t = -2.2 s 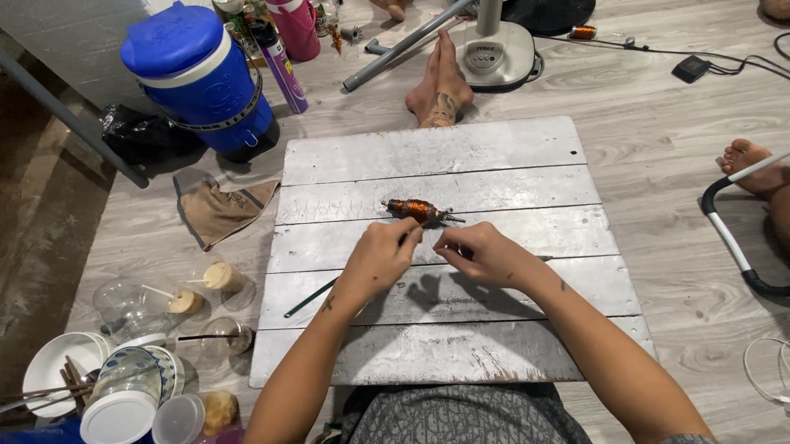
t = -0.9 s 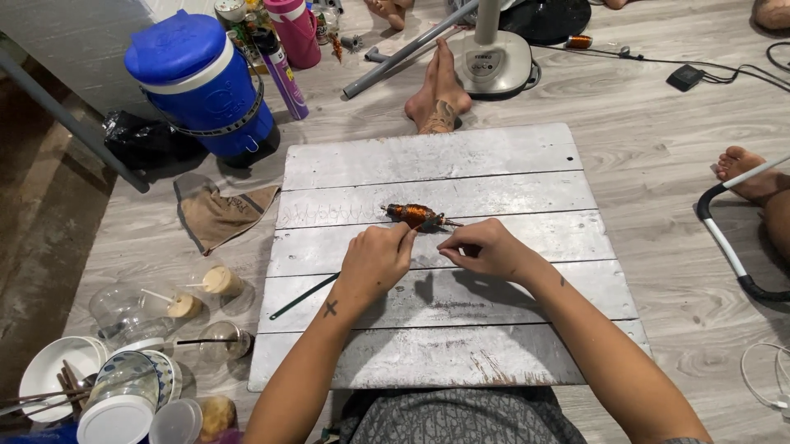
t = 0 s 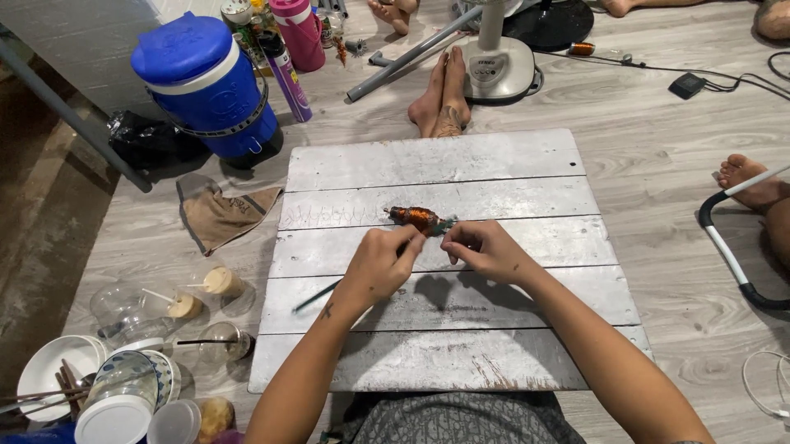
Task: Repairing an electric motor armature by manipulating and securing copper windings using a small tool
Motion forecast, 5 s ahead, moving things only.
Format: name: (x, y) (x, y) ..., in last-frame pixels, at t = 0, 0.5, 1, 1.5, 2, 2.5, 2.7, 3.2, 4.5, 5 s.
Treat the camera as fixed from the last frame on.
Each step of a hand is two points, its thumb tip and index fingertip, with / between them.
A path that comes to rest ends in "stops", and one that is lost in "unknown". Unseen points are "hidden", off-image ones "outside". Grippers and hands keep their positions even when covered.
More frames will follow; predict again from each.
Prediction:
green hacksaw blade: (374, 265) (357, 276) (366, 271) (365, 225) (344, 227) (398, 282) (408, 280) (381, 265) (374, 276) (376, 267)
thin metal rod wound with copper wire: hidden hidden hidden (482, 240) (525, 197) (546, 214) (547, 221) (571, 243) stops
left hand: (420, 238)/(420, 253) (420, 251)/(413, 260) (426, 240)/(428, 244) (384, 209)/(391, 220) (363, 203)/(367, 213) (463, 294)/(459, 293) (465, 285)/(467, 289) (448, 263)/(439, 263) (425, 234)/(420, 251) (422, 230)/(414, 251)
right hand: (449, 247)/(446, 252) (445, 263)/(447, 261) (442, 261)/(442, 258) (470, 244)/(465, 250) (523, 199)/(523, 203) (538, 215)/(546, 215) (534, 217)/(539, 214) (458, 266)/(457, 265) (455, 257)/(451, 252) (454, 252)/(447, 250)

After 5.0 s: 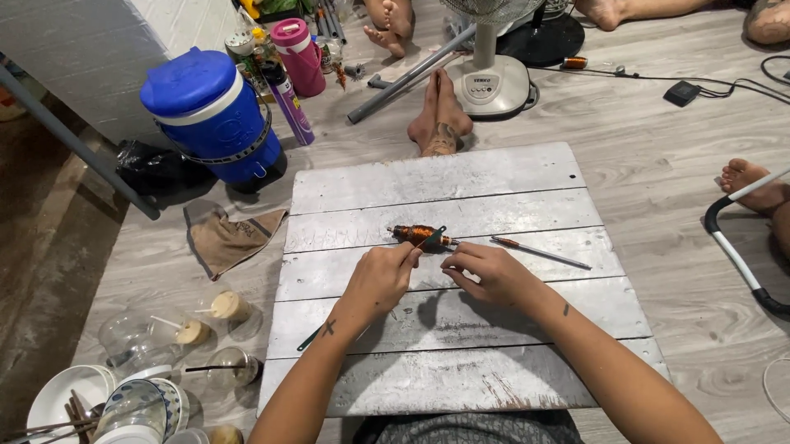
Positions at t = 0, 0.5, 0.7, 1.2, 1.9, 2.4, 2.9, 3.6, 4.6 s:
green hacksaw blade: (373, 287) (381, 316) (367, 315) (375, 303) (371, 296) (368, 303) (367, 311) (364, 315) (366, 318)
left hand: (416, 249)/(410, 269) (433, 302)/(429, 325) (425, 293)/(421, 315) (430, 286)/(424, 311) (418, 263)/(418, 286) (421, 269)/(417, 286) (425, 299)/(417, 320) (426, 315)/(419, 333) (430, 312)/(421, 333)
right hand: (449, 269)/(442, 267) (449, 266)/(448, 264) (446, 274)/(448, 274) (442, 270)/(444, 270) (440, 275)/(442, 275) (446, 272)/(448, 274) (444, 284)/(445, 288) (449, 295)/(447, 298) (452, 301)/(450, 306)

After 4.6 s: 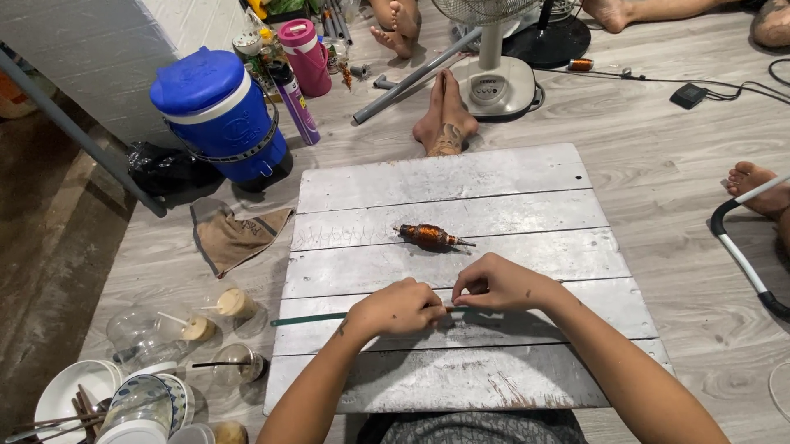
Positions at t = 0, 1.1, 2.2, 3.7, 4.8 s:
green hacksaw blade: (373, 314) (376, 309) (372, 282) (387, 297) (388, 299)
left hand: (437, 310)/(428, 331) (442, 310)/(430, 325) (420, 254)/(420, 273) (434, 262)/(442, 275) (442, 257)/(445, 273)
right hand: (459, 300)/(456, 304) (465, 269)/(463, 275) (451, 284)/(455, 290) (459, 278)/(457, 277) (459, 283)/(460, 284)

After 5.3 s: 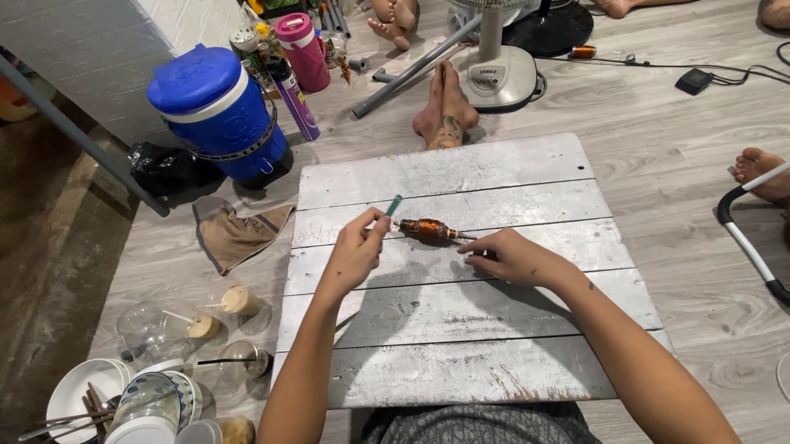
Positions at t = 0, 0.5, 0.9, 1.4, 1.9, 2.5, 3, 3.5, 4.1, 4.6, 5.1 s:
green hacksaw blade: (368, 241) (358, 234) (374, 284) (389, 287) (383, 310) (372, 292) (371, 311) (365, 292) (379, 268) (388, 292) (389, 295)
thin metal rod wound with copper wire: (494, 253) (529, 231) (572, 270) stops
left hand: (385, 219)/(392, 232) (371, 215)/(379, 229) (427, 243)/(426, 252) (443, 263)/(436, 280) (448, 300)/(447, 310) (419, 261)/(418, 283) (434, 307)/(432, 322) (419, 255)/(420, 275) (414, 239)/(416, 259) (443, 263)/(437, 282) (443, 271)/(436, 289)
right hand: (472, 261)/(463, 256) (529, 234)/(523, 223) (482, 248)/(466, 226) (452, 265)/(449, 272) (457, 272)/(459, 270) (449, 283)/(436, 282) (447, 285)/(445, 284) (448, 275)/(453, 281) (457, 253)/(447, 251) (454, 264)/(444, 266) (451, 272)/(448, 278)

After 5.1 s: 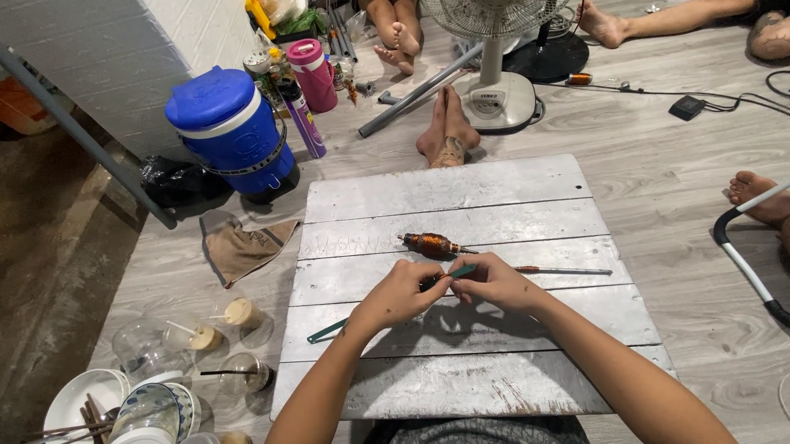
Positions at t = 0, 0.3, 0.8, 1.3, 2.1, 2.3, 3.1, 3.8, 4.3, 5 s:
green hacksaw blade: (391, 303) (390, 304) (388, 303) (396, 319) (373, 306) (375, 304) (381, 308) (382, 302) stops
left hand: (445, 280)/(438, 298) (445, 283)/(438, 299) (443, 281)/(438, 300) (450, 323)/(444, 337) (430, 269)/(429, 282) (431, 265)/(430, 281) (434, 263)/(435, 277) (435, 262)/(438, 273) (437, 265)/(439, 276) (432, 260)/(437, 270)
right hand: (452, 283)/(450, 288) (452, 285)/(450, 289) (452, 290)/(449, 292) (457, 297)/(454, 302) (450, 282)/(441, 282) (453, 277)/(445, 281) (453, 279)/(447, 275) (458, 273)/(454, 269) (460, 265)/(457, 255) (458, 263)/(451, 241)

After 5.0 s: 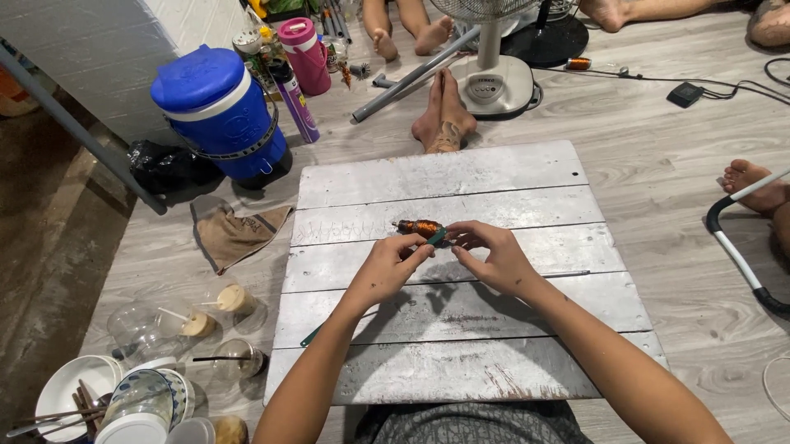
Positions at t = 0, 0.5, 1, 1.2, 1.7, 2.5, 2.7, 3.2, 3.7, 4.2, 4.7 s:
green hacksaw blade: (374, 286) (381, 287) (374, 299) (365, 305) (372, 304) (370, 294) (369, 295) (370, 300) (370, 301) stops
left hand: (427, 246)/(432, 256) (444, 263)/(438, 278) (442, 297)/(441, 305) (430, 283)/(438, 289) (430, 263)/(434, 280) (419, 249)/(423, 271) (418, 250)/(421, 270) (428, 255)/(427, 275) (423, 254)/(425, 275) (432, 255)/(439, 265) (428, 256)/(436, 271)
right hand: (454, 249)/(447, 226) (448, 273)/(445, 263) (448, 275)/(443, 272) (445, 278)/(440, 276) (448, 266)/(445, 263) (454, 255)/(450, 248) (455, 256)/(452, 251) (451, 257)/(443, 252) (451, 266)/(452, 252) (446, 265)/(447, 262) (460, 256)/(455, 243)

